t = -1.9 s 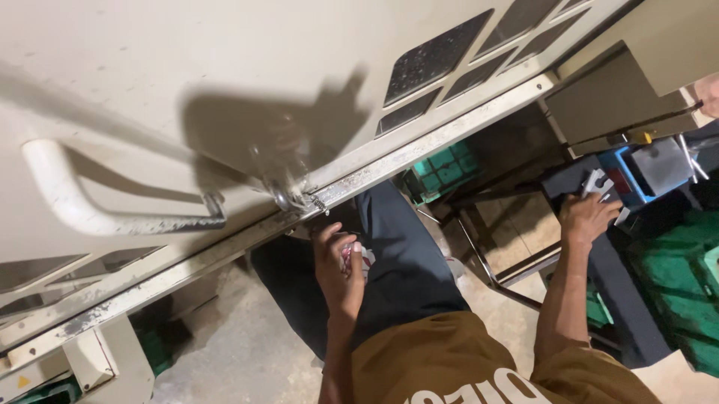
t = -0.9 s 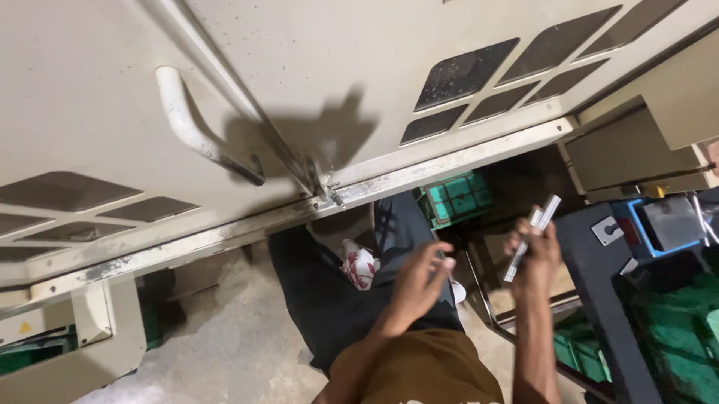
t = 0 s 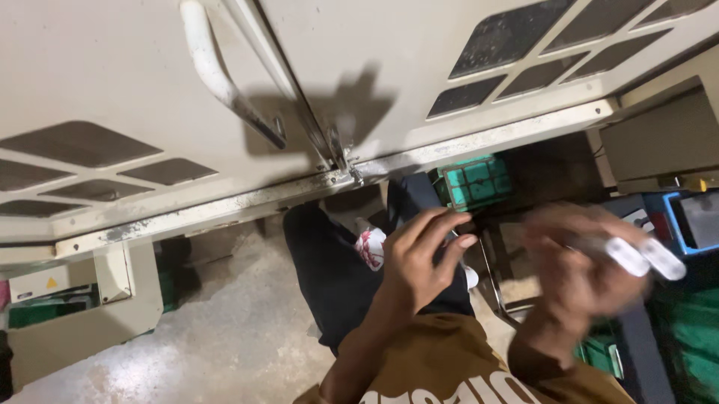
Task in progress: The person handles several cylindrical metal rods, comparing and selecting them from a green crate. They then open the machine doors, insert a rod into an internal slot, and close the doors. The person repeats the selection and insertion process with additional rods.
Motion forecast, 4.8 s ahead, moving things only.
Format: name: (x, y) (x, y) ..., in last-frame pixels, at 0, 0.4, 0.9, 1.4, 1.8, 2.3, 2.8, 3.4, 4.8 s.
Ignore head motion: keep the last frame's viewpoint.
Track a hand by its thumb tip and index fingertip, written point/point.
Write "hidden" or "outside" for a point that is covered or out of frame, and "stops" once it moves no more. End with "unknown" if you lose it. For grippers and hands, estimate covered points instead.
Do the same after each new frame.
pair of metal rods: (624, 254) (533, 187) (487, 259) (497, 265) (515, 266) (473, 221) (499, 231) outside outside
left hand: (467, 235)/(459, 220) (468, 222)/(461, 192) (479, 266)/(473, 245) (488, 265)/(490, 254) (507, 260)/(509, 245) (457, 207)/(472, 191) (459, 221)/(463, 210) (487, 283)/(492, 283) (476, 263)/(482, 265)
right hand: (574, 258)/(587, 229) (526, 189)/(520, 183) (469, 255)/(468, 214) (472, 261)/(473, 210) (480, 252)/(479, 207) (484, 227)/(459, 213) (489, 235)/(486, 226) outside outside

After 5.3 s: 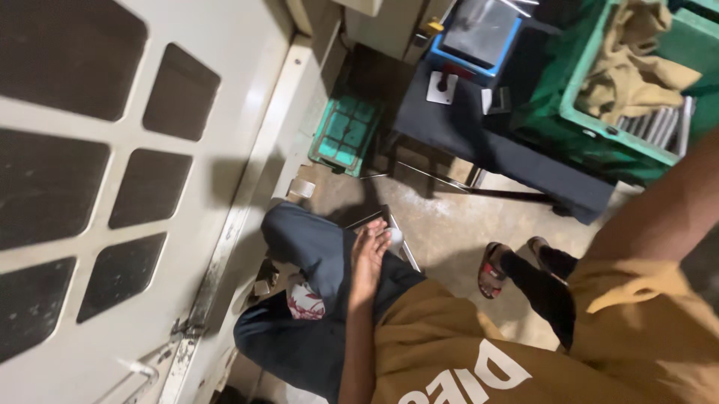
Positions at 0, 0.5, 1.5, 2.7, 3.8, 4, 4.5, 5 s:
left hand: (369, 228)/(378, 219) (373, 216)/(380, 207) (381, 203)/(388, 198) (285, 259)/(291, 237) (200, 337)/(200, 321) (206, 335)/(203, 318) stops

